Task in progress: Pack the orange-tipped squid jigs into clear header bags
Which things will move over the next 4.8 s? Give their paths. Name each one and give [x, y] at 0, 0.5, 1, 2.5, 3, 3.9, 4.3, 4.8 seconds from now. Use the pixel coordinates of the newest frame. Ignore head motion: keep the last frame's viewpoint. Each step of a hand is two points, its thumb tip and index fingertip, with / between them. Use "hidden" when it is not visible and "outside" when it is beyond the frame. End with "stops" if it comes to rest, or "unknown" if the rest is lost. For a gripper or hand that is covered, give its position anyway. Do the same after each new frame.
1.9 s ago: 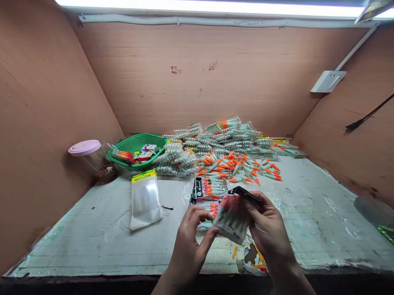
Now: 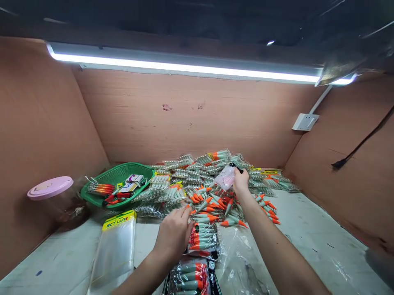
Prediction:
black-header squid jig packet: [227, 176] [246, 172] hidden hidden hidden hidden hidden hidden
black-header squid jig packet: [193, 279] [193, 279] [194, 284] [222, 184] [230, 179] hidden hidden hidden
black-header squid jig packet: [202, 238] [202, 238] [202, 238] [202, 238] [200, 236] [204, 227] [201, 232] [205, 236]
left hand: [190, 221]/[193, 211] outside/[189, 268] outside/[181, 260] [195, 188]/[194, 194] [192, 244]/[192, 223] [190, 215]/[192, 217] [187, 214]/[190, 216] [191, 224]/[195, 222]
right hand: [233, 161]/[234, 160] [242, 174]/[239, 170] [216, 289]/outside [218, 181]/[228, 183] [230, 174]/[239, 174] [223, 228]/[218, 224] [222, 230]/[222, 235] [220, 232]/[224, 236]

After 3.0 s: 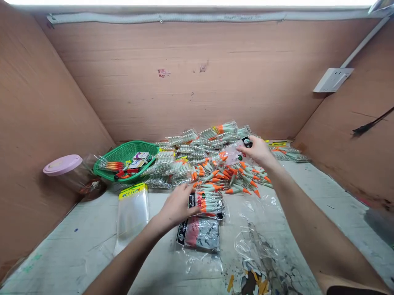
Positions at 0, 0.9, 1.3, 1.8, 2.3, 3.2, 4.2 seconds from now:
black-header squid jig packet: [207, 202] [211, 194] [209, 199] [212, 202] [220, 187] [205, 164] [284, 162]
left hand: [200, 208]/[199, 192] [196, 185]/[198, 186] [193, 183]/[196, 185] [198, 192]/[201, 190] [219, 201]/[212, 179] [197, 158]/[191, 166] [193, 221]/[200, 205]
right hand: [236, 146]/[246, 146] [229, 195]/[224, 191] [228, 196]/[228, 201] [226, 198]/[230, 201] [239, 164]/[240, 172] [228, 150]/[228, 155] [304, 157]/[310, 169]

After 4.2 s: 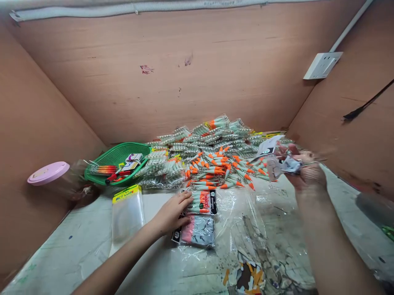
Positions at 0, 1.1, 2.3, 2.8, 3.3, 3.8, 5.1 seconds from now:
black-header squid jig packet: [202, 202] [226, 204] [234, 214] [236, 210] [219, 164] [218, 151] hidden
black-header squid jig packet: hidden [191, 206] [191, 206] [191, 206] [191, 206] [185, 207] [189, 216]
left hand: [187, 218]/[194, 203] [196, 211]/[193, 214] [208, 219]/[207, 225] [215, 219]/[213, 224] [200, 178]/[203, 181] [183, 215]/[181, 205] [194, 201]/[191, 205]
right hand: [292, 148]/[299, 159] [229, 201]/[240, 207] [237, 193]/[244, 199] [239, 191]/[236, 200] [216, 160]/[214, 157] [223, 136]/[226, 139] [221, 203]/[222, 209]

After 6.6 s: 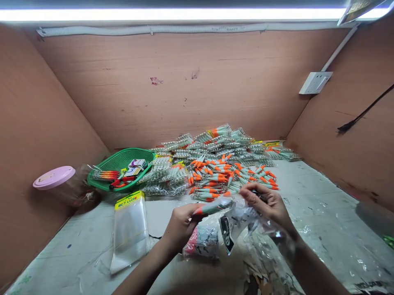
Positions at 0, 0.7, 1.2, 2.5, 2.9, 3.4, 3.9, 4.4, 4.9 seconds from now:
black-header squid jig packet: [214, 209] [185, 143] [249, 207] hidden hidden hidden hidden hidden hidden
black-header squid jig packet: [201, 242] [201, 242] [201, 242] [214, 235] [216, 239] [205, 229] [220, 243] [221, 233] [230, 208]
left hand: [204, 214]/[208, 216] [182, 140]/[181, 144] [196, 224]/[188, 212] [202, 258]/[215, 247] [210, 246]/[219, 242] [198, 211]/[195, 211] [218, 221]/[219, 223] [213, 211]/[215, 218] [219, 203]/[215, 189]
right hand: [245, 192]/[244, 195] [233, 164]/[234, 167] [257, 193]/[260, 195] [252, 251]/[239, 244] [244, 247]/[241, 256] [271, 254]/[281, 268] [241, 247]/[240, 255] [236, 252]/[242, 272] [270, 203]/[272, 216]

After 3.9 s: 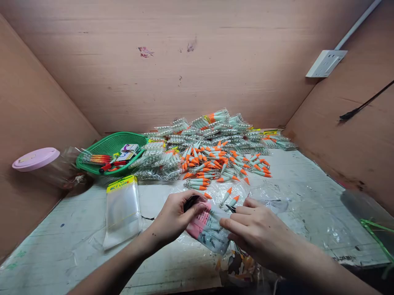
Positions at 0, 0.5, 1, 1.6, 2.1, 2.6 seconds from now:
black-header squid jig packet: [208, 225] [210, 215] [220, 192] [245, 161] [235, 137] [228, 156]
left hand: [207, 204]/[209, 206] [203, 195]/[205, 201] [210, 187]/[207, 174] [232, 160]/[232, 162] [241, 136]/[235, 132] [228, 168]/[230, 160]
right hand: [228, 228]/[226, 235] [223, 232]/[227, 249] [261, 188]/[262, 200] [282, 168]/[281, 178] [324, 190]/[314, 191] [355, 203]/[341, 198]

